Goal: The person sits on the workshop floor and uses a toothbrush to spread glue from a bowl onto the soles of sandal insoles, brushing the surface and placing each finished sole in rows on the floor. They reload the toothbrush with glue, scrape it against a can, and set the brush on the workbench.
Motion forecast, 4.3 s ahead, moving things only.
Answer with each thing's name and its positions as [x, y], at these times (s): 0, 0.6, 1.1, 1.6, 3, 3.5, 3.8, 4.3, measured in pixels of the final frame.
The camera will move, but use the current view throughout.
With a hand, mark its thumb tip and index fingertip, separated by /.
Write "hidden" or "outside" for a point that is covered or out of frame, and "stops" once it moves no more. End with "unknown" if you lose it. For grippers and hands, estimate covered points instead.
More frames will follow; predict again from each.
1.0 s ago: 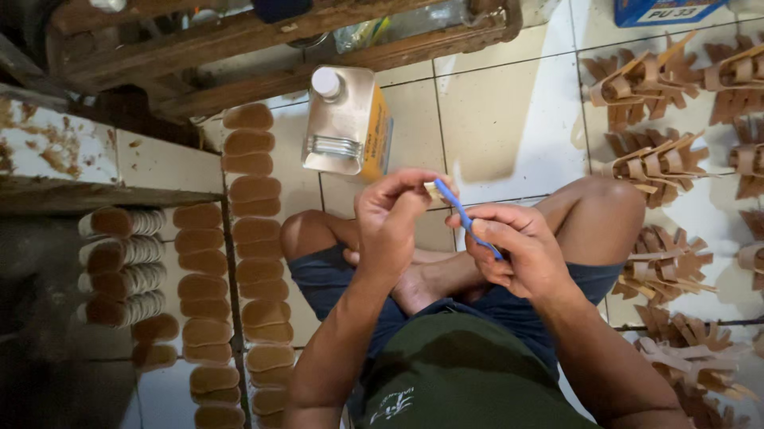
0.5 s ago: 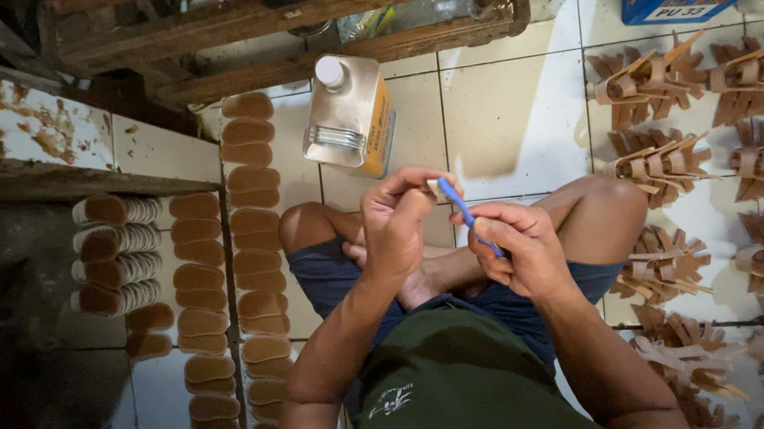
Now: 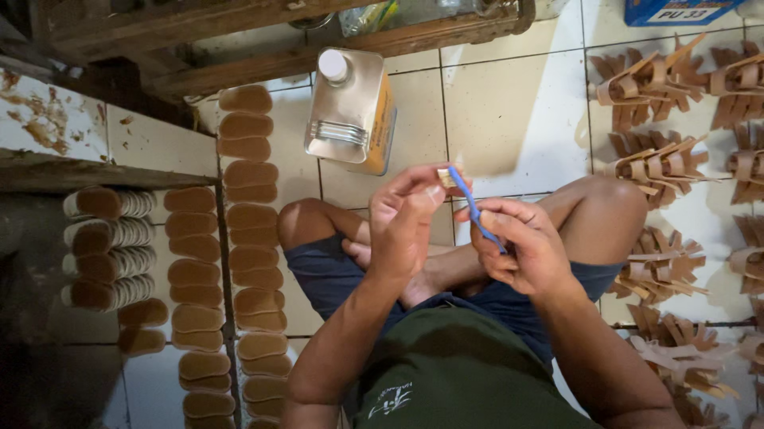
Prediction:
blue toothbrush: [474, 210] [591, 178] [598, 178] [586, 181] [561, 187] [559, 199] [567, 195] [604, 141]
orange and silver metal can with white cap: [351, 113] [351, 113] [397, 121] [595, 67] outside outside outside outside
left hand: [435, 196]/[445, 177] [354, 174]/[343, 123] [368, 178]/[387, 137] [521, 119]/[567, 60] outside outside [571, 73]/[576, 47] [419, 213]/[416, 218]
right hand: [489, 217]/[466, 219] [597, 184]/[575, 182] [578, 185]/[583, 189] [573, 183]/[578, 183] [552, 191]/[558, 187] [549, 199]/[557, 196] [556, 194]/[561, 193] [582, 168]/[571, 166]

